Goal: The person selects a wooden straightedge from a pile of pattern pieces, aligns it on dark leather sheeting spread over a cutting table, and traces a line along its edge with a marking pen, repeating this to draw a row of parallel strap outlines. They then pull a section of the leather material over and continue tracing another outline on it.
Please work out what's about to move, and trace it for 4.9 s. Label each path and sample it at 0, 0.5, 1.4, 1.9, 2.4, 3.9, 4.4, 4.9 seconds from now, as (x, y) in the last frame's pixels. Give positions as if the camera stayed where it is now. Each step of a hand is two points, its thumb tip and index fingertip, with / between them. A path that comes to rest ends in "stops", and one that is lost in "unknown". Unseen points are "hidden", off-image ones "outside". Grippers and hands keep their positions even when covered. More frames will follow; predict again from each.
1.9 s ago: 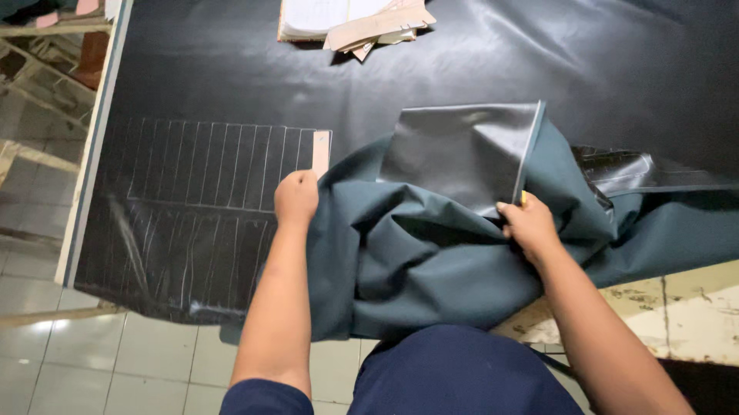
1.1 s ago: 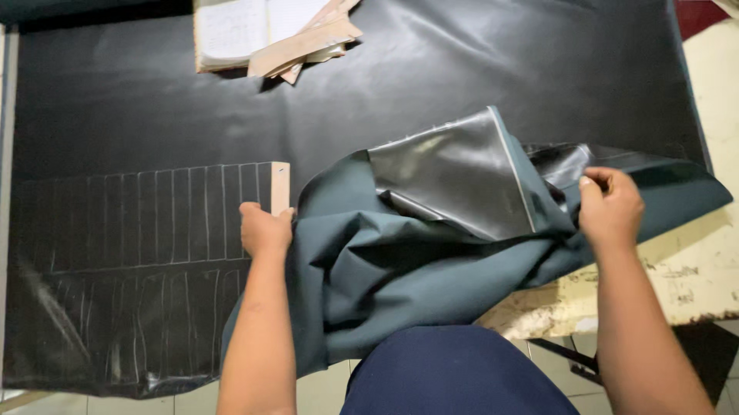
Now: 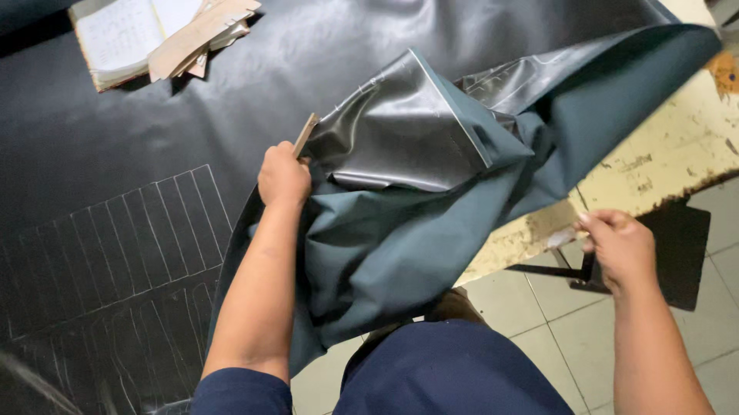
wooden straightedge: (304, 137) (394, 318) outside hidden hidden (390, 166) (411, 142) (408, 148)
black leather sheet with teal backing: (364, 167) (441, 202) (473, 283) (499, 342) outside (372, 135) stops
yellow marking pen: (568, 233) hidden hidden hidden hidden hidden hidden (438, 151)
left hand: (309, 158)/(292, 153) (402, 324)/(407, 296) outside outside outside (381, 144)/(395, 148) (392, 144)/(372, 118) (412, 174)/(394, 147)
right hand: (585, 217)/(586, 221) (559, 152)/(558, 103) outside/(728, 253) unknown

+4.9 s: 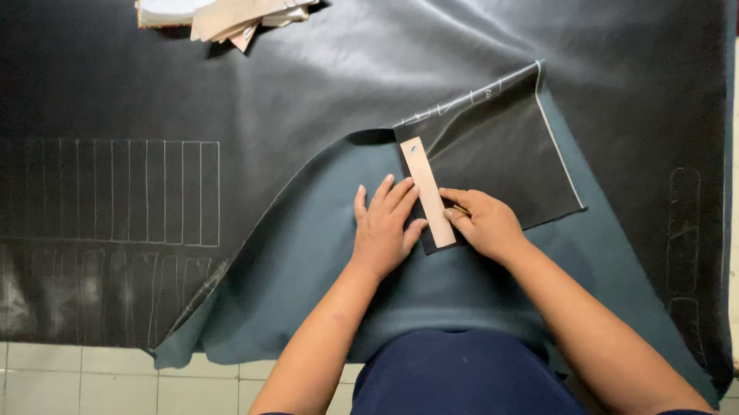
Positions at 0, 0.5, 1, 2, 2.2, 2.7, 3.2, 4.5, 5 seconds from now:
wooden straightedge: (428, 193) (425, 193) (422, 194) (442, 181) (425, 189) (425, 191) (424, 193) (529, 153) (517, 147)
yellow marking pen: (458, 209) (457, 210) hidden hidden (448, 231) (461, 222) (458, 223) (560, 178) (550, 185)
left hand: (422, 221)/(414, 188) (423, 225)/(417, 191) (422, 226)/(413, 192) (423, 233)/(415, 199) (423, 233)/(417, 197) (426, 231)/(416, 194) (424, 232)/(417, 196) (414, 222)/(405, 191) (513, 200)/(507, 164)
right hand: (446, 212)/(443, 190) (444, 215)/(438, 192) (458, 212)/(458, 187) (446, 228)/(462, 195) (438, 228)/(444, 201) (447, 225)/(441, 204) (445, 228)/(439, 206) (543, 181)/(551, 181) (541, 187)/(542, 174)

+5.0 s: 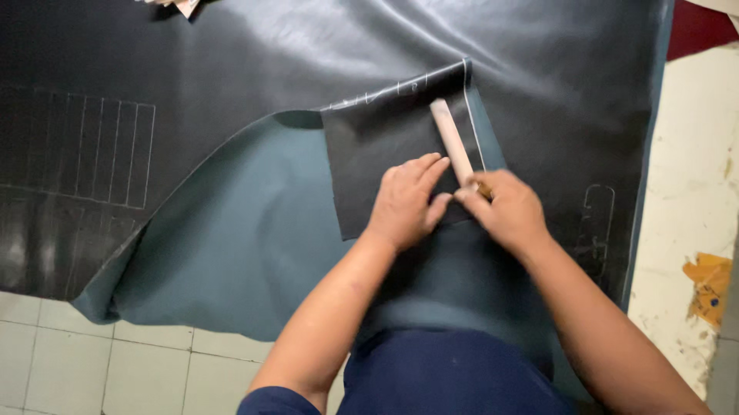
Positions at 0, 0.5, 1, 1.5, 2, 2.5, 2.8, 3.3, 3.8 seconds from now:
wooden straightedge: (455, 148) (449, 162) (450, 163) (449, 161) (451, 161) stops
yellow marking pen: (482, 188) (495, 185) (491, 186) (492, 189) (491, 192) (489, 131) (488, 90) (447, 98) (466, 129)
left hand: (442, 198)/(438, 162) (448, 206)/(442, 164) (451, 206)/(443, 163) (454, 209)/(446, 167) (455, 208)/(447, 166) (456, 208)/(448, 170) (458, 197)/(447, 145) (459, 199)/(447, 135) (460, 198)/(448, 135)
right hand: (472, 189)/(477, 177) (482, 191)/(469, 179) (481, 191)/(465, 177) (478, 197)/(465, 176) (476, 200)/(466, 177) (483, 175)/(475, 166) (476, 97)/(473, 97) (447, 92)/(446, 93) (468, 128)/(470, 125)

